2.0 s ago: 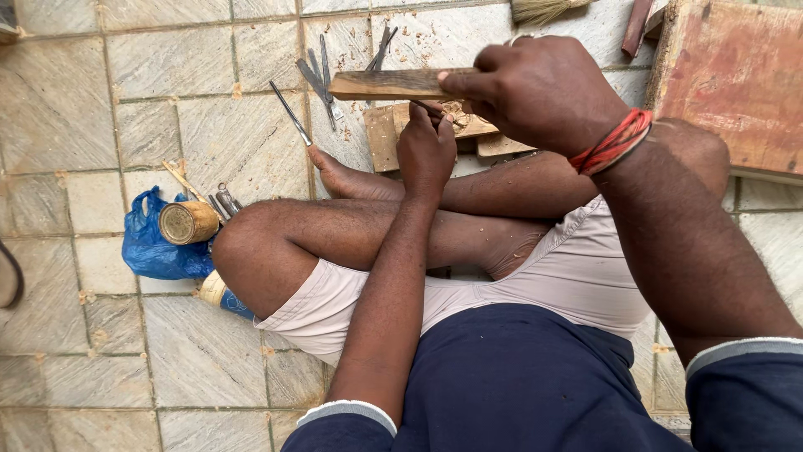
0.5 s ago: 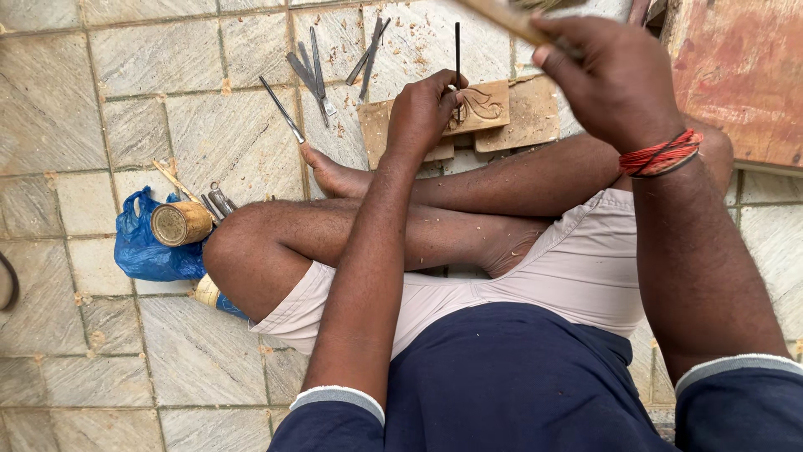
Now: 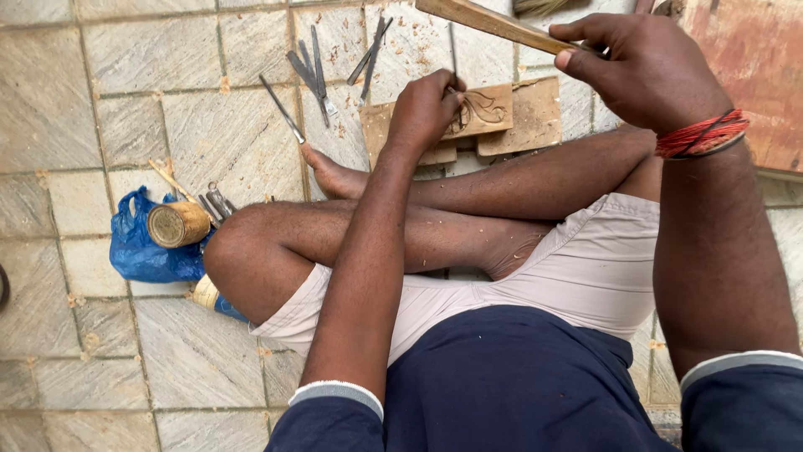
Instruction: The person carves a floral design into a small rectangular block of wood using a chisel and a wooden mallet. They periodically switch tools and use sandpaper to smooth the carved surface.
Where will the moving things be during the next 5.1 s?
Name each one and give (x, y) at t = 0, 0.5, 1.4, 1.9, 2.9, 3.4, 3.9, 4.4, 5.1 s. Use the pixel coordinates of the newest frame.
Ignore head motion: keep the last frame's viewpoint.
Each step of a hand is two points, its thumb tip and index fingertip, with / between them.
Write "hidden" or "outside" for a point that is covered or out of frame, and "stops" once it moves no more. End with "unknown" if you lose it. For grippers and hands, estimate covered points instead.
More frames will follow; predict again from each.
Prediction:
flat wooden mallet stick: (508, 28) (561, 21) (541, 32) (615, 26) (393, 91) (415, 149) (380, 132) (376, 119) (366, 141)
thin dark metal chisel: (457, 83) (419, 82) (492, 62) (431, 76) (421, 140) (419, 137) (416, 134) (414, 132) hidden
left hand: (461, 97)/(460, 94) (433, 94)/(429, 83) (481, 91)/(478, 94) (446, 101)/(437, 94) (438, 135)/(437, 126) (448, 140)/(442, 139) (434, 133)/(437, 142) (437, 124)/(440, 128) (436, 131)/(435, 134)
right hand: (557, 60)/(559, 33) (579, 57)/(575, 23) (587, 80)/(586, 54) (620, 48)/(624, 22) (483, 134)/(478, 88) (478, 151)/(453, 133) (449, 130)/(429, 114) (440, 121)/(426, 98) (442, 133)/(411, 118)

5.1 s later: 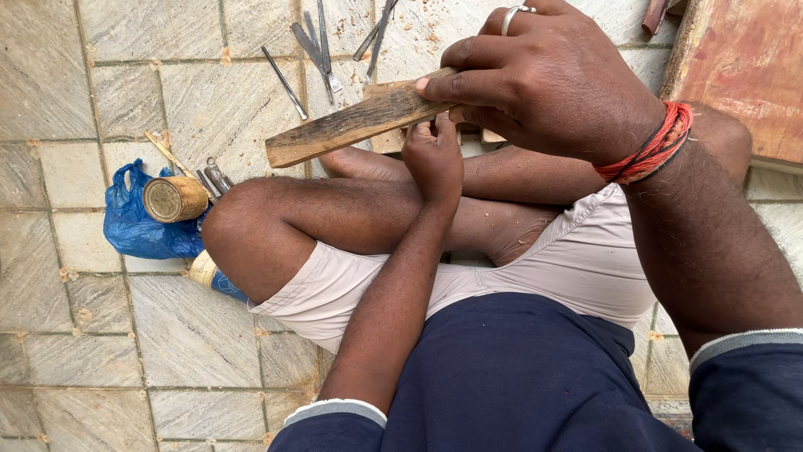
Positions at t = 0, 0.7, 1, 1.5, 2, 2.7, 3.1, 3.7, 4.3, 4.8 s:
flat wooden mallet stick: (376, 116) (391, 119) (406, 114) (555, 22) (596, 39) (463, 95) (486, 216) (462, 207) (472, 169) (481, 185)
thin dark metal chisel: hidden hidden hidden (414, 102) (423, 86) (450, 138) (450, 152) stops
left hand: (442, 110)/(441, 114) (441, 113)/(441, 111) (441, 112)/(450, 117) (444, 98)/(440, 93) (444, 96)/(440, 88) (463, 123)/(469, 114) (446, 133)/(472, 129) (446, 134)/(472, 126) (447, 140)/(472, 122) (439, 138)/(471, 126)
right hand: (459, 109)/(427, 91) (467, 115)/(440, 98) (473, 102)/(442, 87) (561, 50)/(566, 12) (594, 53)/(599, 26) (561, 125)/(570, 89) (562, 222)/(564, 187) (545, 212)/(547, 177) (546, 193)/(552, 158) (557, 198)/(553, 165)

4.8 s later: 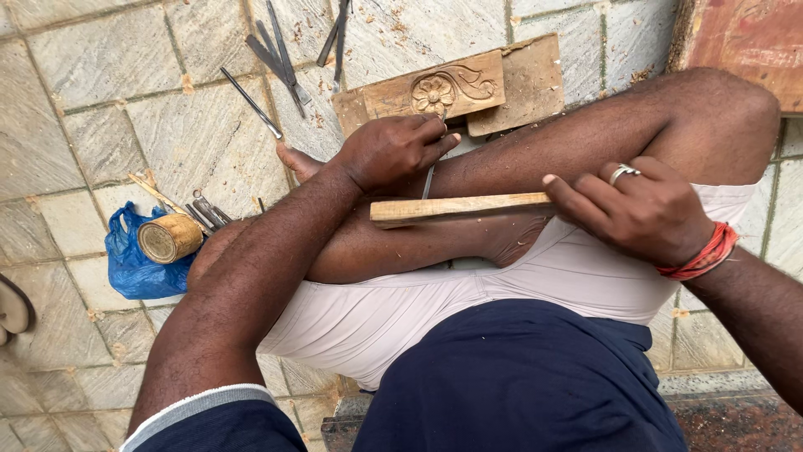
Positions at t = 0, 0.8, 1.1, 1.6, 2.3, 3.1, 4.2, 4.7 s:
flat wooden mallet stick: (470, 207) outside outside outside outside outside hidden outside
thin dark metal chisel: (434, 161) (440, 102) (443, 73) hidden hidden (476, 92) (427, 35) (436, 35)
flower-carved wooden block on backing boards: (435, 92) (450, 86) (443, 72) (412, 31) (432, 29) (443, 116) stops
left hand: (425, 150)/(458, 133) (459, 118)/(432, 70) (442, 110)/(425, 62) (444, 18)/(392, 41) (403, 18)/(428, 11) (440, 122)/(450, 105) (434, 61)/(439, 34) (436, 64)/(441, 52)
right hand: (558, 216)/(550, 181) (760, 167)/(786, 149) (783, 156)/(789, 130) (771, 153)/(768, 122) (779, 155)/(766, 131) (772, 205)/(763, 161) (778, 160)/(743, 147) (626, 14)/outside

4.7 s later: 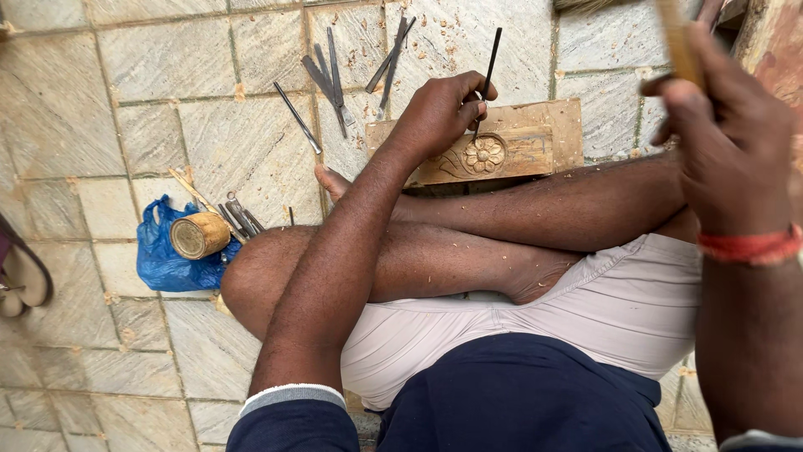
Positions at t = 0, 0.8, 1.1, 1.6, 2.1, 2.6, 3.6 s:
flat wooden mallet stick: (680, 44) (548, 56) (548, 49) (742, 107) (726, 163) (614, 204) (699, 99)
thin dark metal chisel: (487, 83) (488, 88) (484, 82) (501, 88) (476, 101) (452, 114) (455, 68)
left hand: (484, 108)/(489, 97) (485, 110)/(489, 103) (482, 108)/(485, 103) (472, 136)/(472, 122) (487, 168)/(483, 145) (436, 165)/(434, 137) (457, 93)/(469, 92)
right hand: (672, 97)/(678, 57) (593, 89)/(601, 51) (595, 104)/(594, 67) (766, 114)/(720, 75) (632, 167)/(676, 129) (523, 187)/(531, 176) (685, 81)/(677, 72)

